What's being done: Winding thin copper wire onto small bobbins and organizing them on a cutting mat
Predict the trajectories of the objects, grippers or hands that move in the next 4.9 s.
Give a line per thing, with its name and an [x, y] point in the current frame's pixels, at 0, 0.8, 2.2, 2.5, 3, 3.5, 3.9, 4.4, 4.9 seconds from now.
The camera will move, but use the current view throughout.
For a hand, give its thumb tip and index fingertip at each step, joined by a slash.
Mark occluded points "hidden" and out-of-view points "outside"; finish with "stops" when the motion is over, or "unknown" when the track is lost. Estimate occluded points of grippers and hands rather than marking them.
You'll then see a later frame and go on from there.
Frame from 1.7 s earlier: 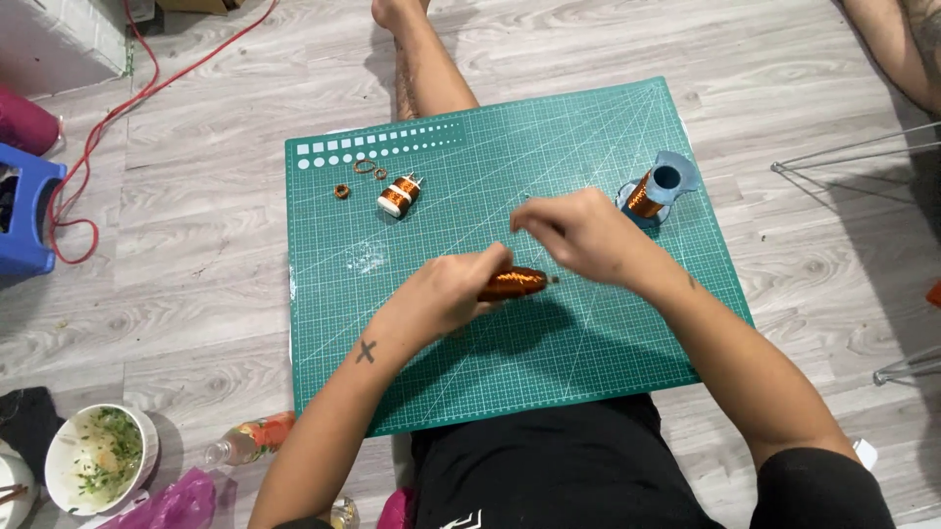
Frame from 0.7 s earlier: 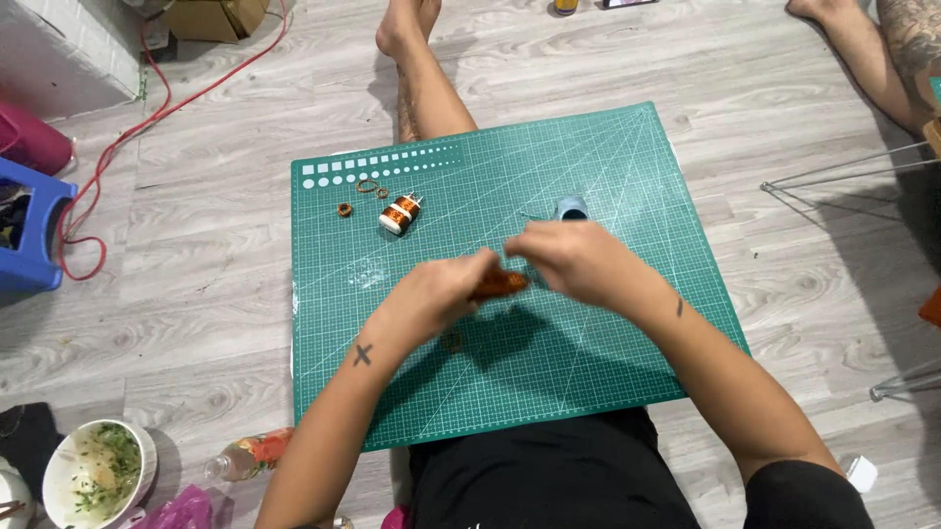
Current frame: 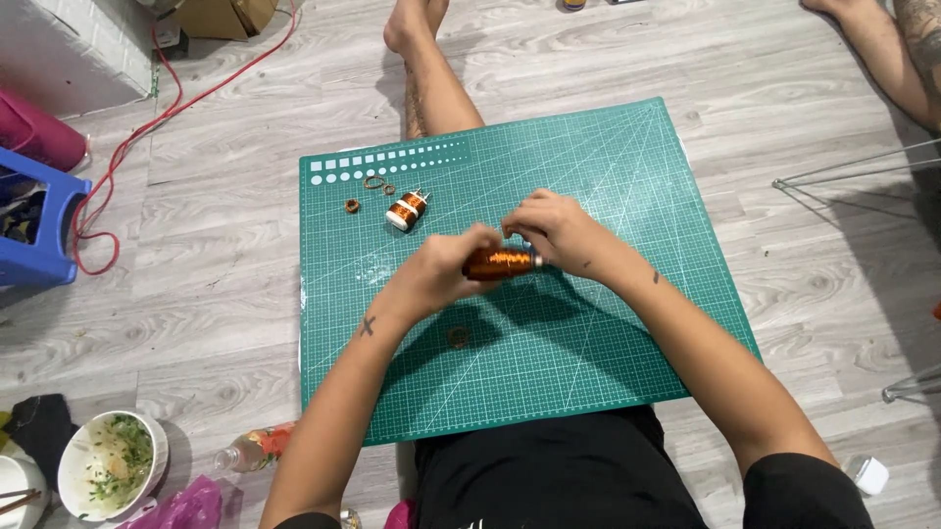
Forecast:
tapered bobbin wound with copper wire: [497, 263] [481, 256] [381, 162] [216, 144] [349, 160] [438, 197] [482, 262] [496, 274] [503, 288]
blue spool of copper wire: [532, 256] [532, 256] [556, 257] [603, 231] [609, 216] [617, 195] stops
left hand: [496, 274]/[499, 236] [470, 274]/[497, 227] [400, 173]/[393, 154] [242, 136]/[232, 130] [390, 175]/[366, 147] [455, 221]/[442, 173] [476, 272]/[490, 233] [482, 272]/[494, 247] [491, 281]/[506, 255]
right hand: [515, 223]/[511, 233] [507, 226]/[502, 232] [532, 271]/[535, 189] [577, 230]/[596, 152] [557, 194]/[561, 131] [487, 232]/[476, 227] [508, 246]/[484, 234] [517, 243]/[499, 242] [523, 236]/[513, 242]

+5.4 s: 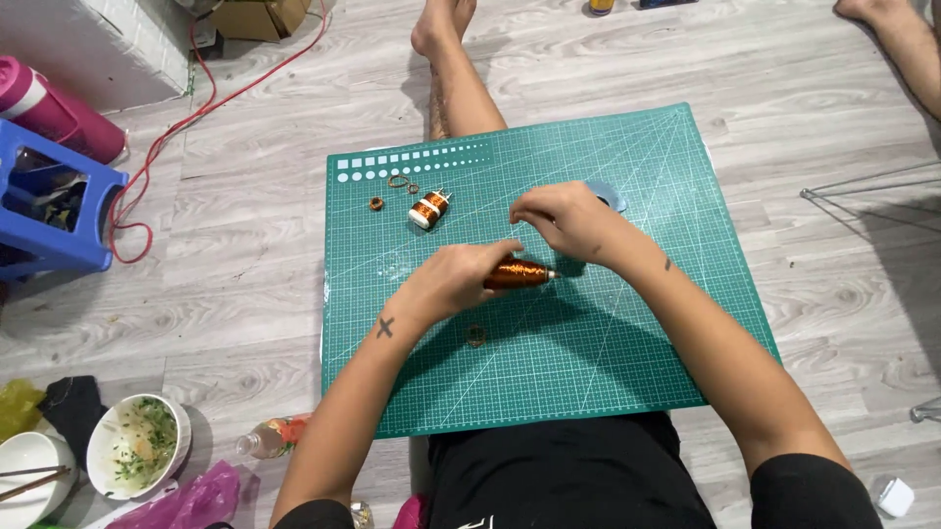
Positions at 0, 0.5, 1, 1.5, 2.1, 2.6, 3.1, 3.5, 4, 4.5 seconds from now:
tapered bobbin wound with copper wire: [515, 273] [496, 238] [503, 273] [474, 224] [290, 169] [406, 193] [479, 234] [516, 255] [519, 271] [531, 282]
blue spool of copper wire: [601, 203] [601, 203] [601, 203] [539, 233] [625, 226] [655, 203] stops
left hand: [495, 283]/[520, 240] [475, 255]/[490, 215] [480, 280]/[498, 244] [494, 244]/[480, 203] [317, 171]/[307, 164] [442, 209]/[417, 173] [481, 260]/[487, 212] [503, 270]/[512, 235] [506, 273]/[512, 249] [509, 281]/[521, 258]
right hand: [521, 211]/[517, 220] [511, 248]/[521, 258] [523, 238]/[511, 239] [522, 250]/[519, 212] [588, 227]/[606, 156] [568, 212]/[571, 155] [525, 278]/[524, 277] [539, 249]/[535, 260] [539, 254]/[535, 257] [541, 227]/[536, 232]

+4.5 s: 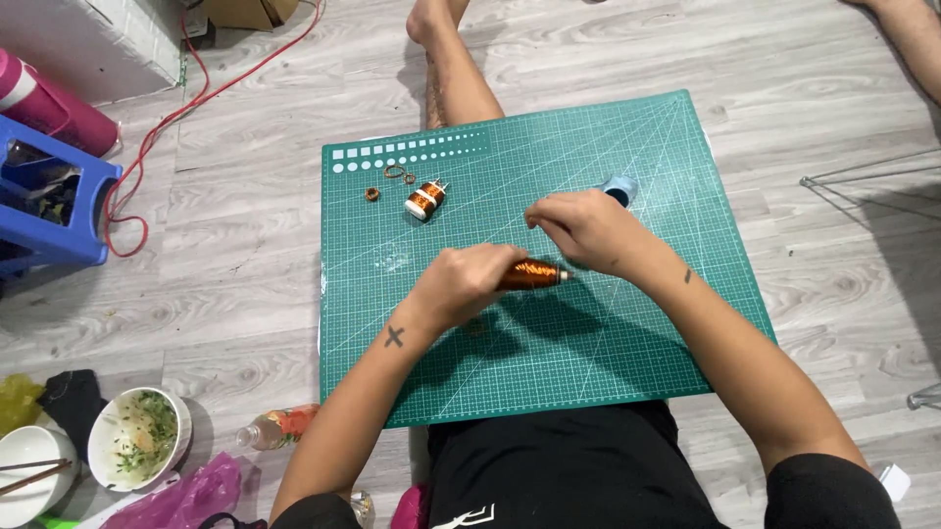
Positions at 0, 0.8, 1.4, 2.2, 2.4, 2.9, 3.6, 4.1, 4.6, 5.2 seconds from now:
tapered bobbin wound with copper wire: [529, 273] [508, 252] [474, 217] [314, 154] [177, 145] [281, 145] [470, 197] [525, 254] [521, 264] [514, 236]
blue spool of copper wire: [616, 197] [616, 197] [555, 229] [606, 226] [652, 209] [648, 165] [655, 172] stops
left hand: [507, 273]/[519, 250] [491, 267]/[500, 226] [497, 230]/[478, 194] [341, 158]/[332, 158] [211, 144]/[196, 144] [332, 147]/[309, 133] [486, 224]/[474, 183] [500, 260]/[506, 229] [511, 270]/[510, 241] [498, 246]/[501, 221]
right hand: [538, 217]/[533, 223] [516, 199]/[511, 205] [536, 226]/[539, 209] [567, 242]/[587, 161] [598, 216]/[643, 131] [614, 166]/[632, 93] [525, 241]/[513, 237] [534, 259]/[524, 257] [537, 261]/[539, 263] [529, 256]/[527, 251]

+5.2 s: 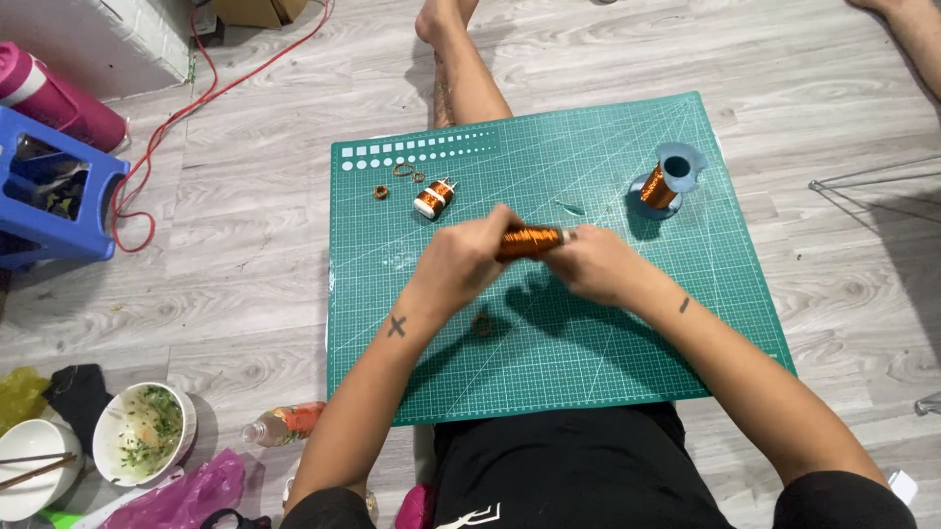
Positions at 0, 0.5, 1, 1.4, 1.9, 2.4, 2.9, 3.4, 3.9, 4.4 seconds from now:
tapered bobbin wound with copper wire: [528, 241] [550, 245] [480, 180] [422, 150] [96, 113] [386, 154] [494, 199] [526, 238] [502, 220] [540, 264]
blue spool of copper wire: [665, 182] [665, 182] [649, 190] [619, 225] [635, 225] [645, 199] stops
left hand: [512, 251]/[515, 225] [543, 248]/[543, 212] [504, 188]/[494, 182] [443, 150]/[435, 155] [135, 107]/[143, 121] [420, 153]/[407, 159] [519, 223]/[501, 201] [530, 262]/[528, 224] [511, 238]/[505, 196] [523, 263]/[528, 242]
right hand: [542, 261]/[540, 256] [565, 197]/[559, 200] [571, 211]/[577, 209] [594, 232]/[603, 168] [591, 233]/[615, 166] [551, 200]/[560, 130] [534, 228]/[531, 226] [545, 212]/[530, 214] [543, 234]/[524, 222] [547, 209]/[527, 208]

